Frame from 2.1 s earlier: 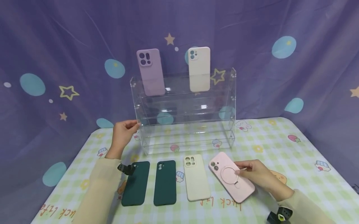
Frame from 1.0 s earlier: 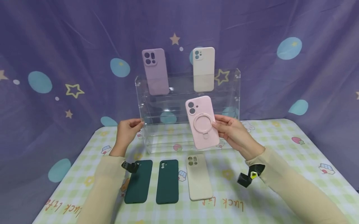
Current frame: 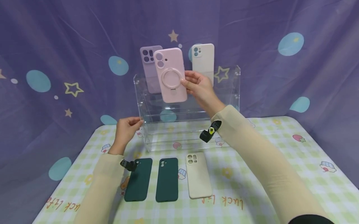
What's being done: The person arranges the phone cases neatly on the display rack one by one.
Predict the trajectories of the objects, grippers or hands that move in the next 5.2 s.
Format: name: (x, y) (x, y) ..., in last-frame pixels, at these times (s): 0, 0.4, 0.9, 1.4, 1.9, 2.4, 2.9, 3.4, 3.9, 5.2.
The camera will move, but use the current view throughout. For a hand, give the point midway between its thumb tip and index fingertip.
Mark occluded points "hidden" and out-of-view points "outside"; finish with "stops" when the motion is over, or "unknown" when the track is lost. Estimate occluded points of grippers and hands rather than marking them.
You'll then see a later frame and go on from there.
pink phone case with ring stand: (171, 76) (159, 66) (154, 76) (152, 78) (147, 81) (149, 86) (154, 92) (154, 94) (154, 95) (157, 94)
right hand: (177, 77) (165, 70) (160, 79) (158, 81) (153, 83) (153, 87) (155, 90) (156, 90) (159, 93) (175, 99)

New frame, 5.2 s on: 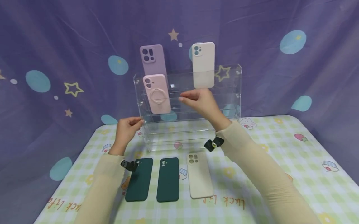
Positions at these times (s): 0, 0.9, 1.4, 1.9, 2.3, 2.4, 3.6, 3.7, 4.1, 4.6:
cream phone case: (200, 175) (200, 175) (200, 175) (199, 174) (198, 174) (198, 173) (199, 169) (199, 169) (200, 167) (201, 151)
right hand: (175, 99) (198, 159) (202, 176) (199, 182) (197, 182) (196, 182) (204, 171) (204, 170) (206, 167) (209, 158)

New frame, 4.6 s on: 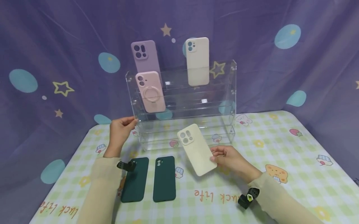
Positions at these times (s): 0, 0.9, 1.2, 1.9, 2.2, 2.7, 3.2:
cream phone case: (197, 149) (198, 122) (200, 106) (199, 64) (201, 62) (197, 67) hidden
right hand: (205, 156) (205, 133) (207, 118) (205, 79) (206, 77) (202, 79) unknown

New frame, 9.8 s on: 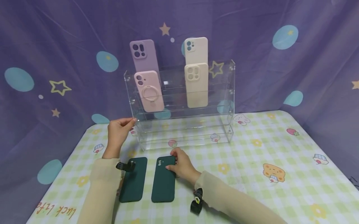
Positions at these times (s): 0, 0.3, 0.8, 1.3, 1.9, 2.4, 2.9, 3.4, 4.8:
dark green phone case: (164, 179) (166, 179) (169, 176) (171, 162) (169, 140) (159, 119) (152, 100) (151, 99) (151, 108)
right hand: (164, 161) (166, 158) (168, 154) (172, 140) (171, 120) (159, 102) (151, 82) (152, 81) (150, 93)

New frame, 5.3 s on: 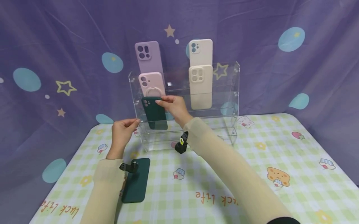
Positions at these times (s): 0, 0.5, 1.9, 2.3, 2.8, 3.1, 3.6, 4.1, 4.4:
left hand: (135, 120) (135, 120) (135, 120) (135, 120) (135, 120) (135, 120) (135, 120) (132, 135) (130, 150)
right hand: (153, 99) (153, 102) (157, 108) (157, 108) (158, 108) (161, 108) (185, 115) (222, 110) (235, 110)

